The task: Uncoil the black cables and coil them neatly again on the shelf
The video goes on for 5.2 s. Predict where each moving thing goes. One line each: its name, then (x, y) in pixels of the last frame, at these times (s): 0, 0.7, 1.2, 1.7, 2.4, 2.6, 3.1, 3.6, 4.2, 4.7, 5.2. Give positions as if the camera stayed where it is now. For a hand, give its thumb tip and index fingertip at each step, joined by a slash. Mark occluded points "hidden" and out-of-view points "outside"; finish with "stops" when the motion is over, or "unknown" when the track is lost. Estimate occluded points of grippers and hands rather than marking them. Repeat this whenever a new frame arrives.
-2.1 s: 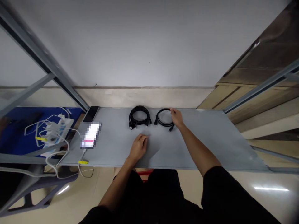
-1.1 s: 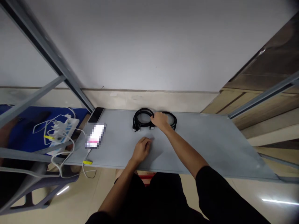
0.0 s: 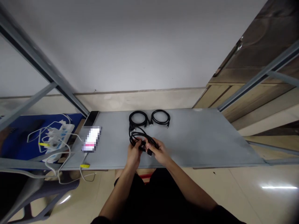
black cable: (143, 141) (156, 143) (151, 140) (146, 138) (154, 140) (153, 142) (150, 143) (146, 144) (145, 149) (145, 153) (151, 145)
left hand: (142, 140)/(139, 138) (158, 155)/(154, 148) (148, 149)/(137, 134) (124, 137)/(123, 133) (122, 134)/(124, 134) (127, 134)/(129, 135) (134, 137)/(135, 138) unknown
right hand: (146, 144)/(144, 142) (161, 135)/(164, 136) (166, 135)/(161, 138) (184, 136)/(183, 137) (196, 139)/(189, 132) (193, 139)/(185, 129) (173, 140)/(172, 131) (147, 144)/(150, 140) (153, 142)/(154, 145) (160, 146)/(160, 153) (155, 141)/(161, 154)

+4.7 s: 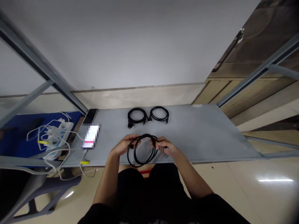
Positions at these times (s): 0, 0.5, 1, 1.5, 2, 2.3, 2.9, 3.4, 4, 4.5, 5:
black cable: (143, 149) (149, 141) (150, 141) (151, 140) (150, 141) (150, 142) (150, 142) (150, 143) (150, 142) (149, 140) (160, 112)
left hand: (139, 141)/(143, 140) (146, 138)/(142, 129) (142, 135)/(144, 137) (141, 137)/(137, 144) (142, 132)/(145, 129) (146, 132)/(149, 127) (143, 137)/(145, 133) (143, 137)/(145, 133) (146, 134)/(148, 127) (140, 139)/(144, 128) (141, 134)/(145, 133)
right hand: (158, 142)/(158, 149) (153, 137)/(159, 149) (160, 136)/(158, 135) (159, 131)/(156, 127) (156, 131)/(157, 134) (153, 130)/(153, 130) (151, 132)/(148, 130) (154, 131)/(150, 125) (149, 129)/(147, 130) (150, 129)/(147, 127) (166, 102)/(164, 107)

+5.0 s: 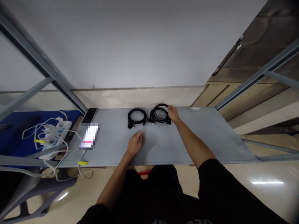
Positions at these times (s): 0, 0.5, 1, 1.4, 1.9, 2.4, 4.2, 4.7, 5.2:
black cable: (137, 116) (137, 116) (137, 116) (136, 115) (144, 126) (150, 134) (150, 141) (144, 145) (144, 146)
left hand: (141, 135)/(145, 134) (142, 136)/(146, 136) (133, 117)/(128, 114) (129, 116)/(128, 114) (137, 123)/(135, 124) (145, 135)/(142, 137) (120, 129)/(122, 134) (145, 137)/(146, 141) (153, 145)/(153, 141)
right hand: (167, 103)/(164, 109) (162, 113)/(162, 110) (170, 116)/(170, 112) (176, 132)/(175, 128) (160, 137)/(155, 131) (153, 139)/(154, 137) (189, 132)/(182, 133) (157, 145)/(155, 141) (148, 145)/(148, 143)

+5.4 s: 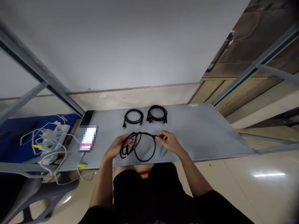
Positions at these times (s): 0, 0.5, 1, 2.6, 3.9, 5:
black cable: (139, 146) (130, 143) (134, 144) (148, 146) (148, 139) (157, 113)
left hand: (134, 140)/(135, 137) (131, 139)/(132, 137) (140, 143)/(142, 141) (142, 138)/(143, 136) (139, 135)/(140, 131) (141, 131)/(143, 133)
right hand: (156, 137)/(156, 139) (143, 135)/(141, 133) unknown

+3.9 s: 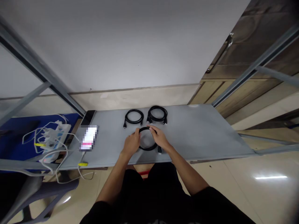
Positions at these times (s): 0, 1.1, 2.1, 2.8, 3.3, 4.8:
black cable: (148, 139) (158, 114) stops
black cable: (134, 116) (134, 116) (134, 117) (132, 121) (132, 121) (139, 128)
left hand: (140, 135)/(140, 131) (141, 132)/(143, 133) (130, 119)/(125, 116) (151, 120)/(148, 111) (160, 118)/(157, 111) (130, 126)/(129, 127)

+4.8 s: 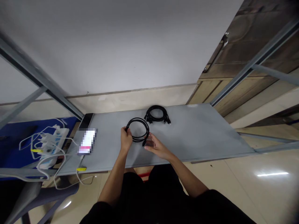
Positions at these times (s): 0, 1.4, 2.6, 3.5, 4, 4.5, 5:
black cable: (138, 130) (150, 133) (149, 145) (145, 136) (146, 138) (149, 141) (151, 138)
left hand: (128, 129)/(128, 129) (136, 136)/(134, 133) (150, 138)/(151, 140) (130, 136)/(130, 141) (139, 137)/(140, 131) (142, 129)/(145, 136) (139, 129)/(144, 142)
right hand: (146, 146)/(145, 134) (158, 133)/(164, 135) (147, 148)/(146, 145) (161, 137)/(161, 138) (154, 135)/(152, 127) (155, 130)/(151, 128) (153, 123)/(159, 132)

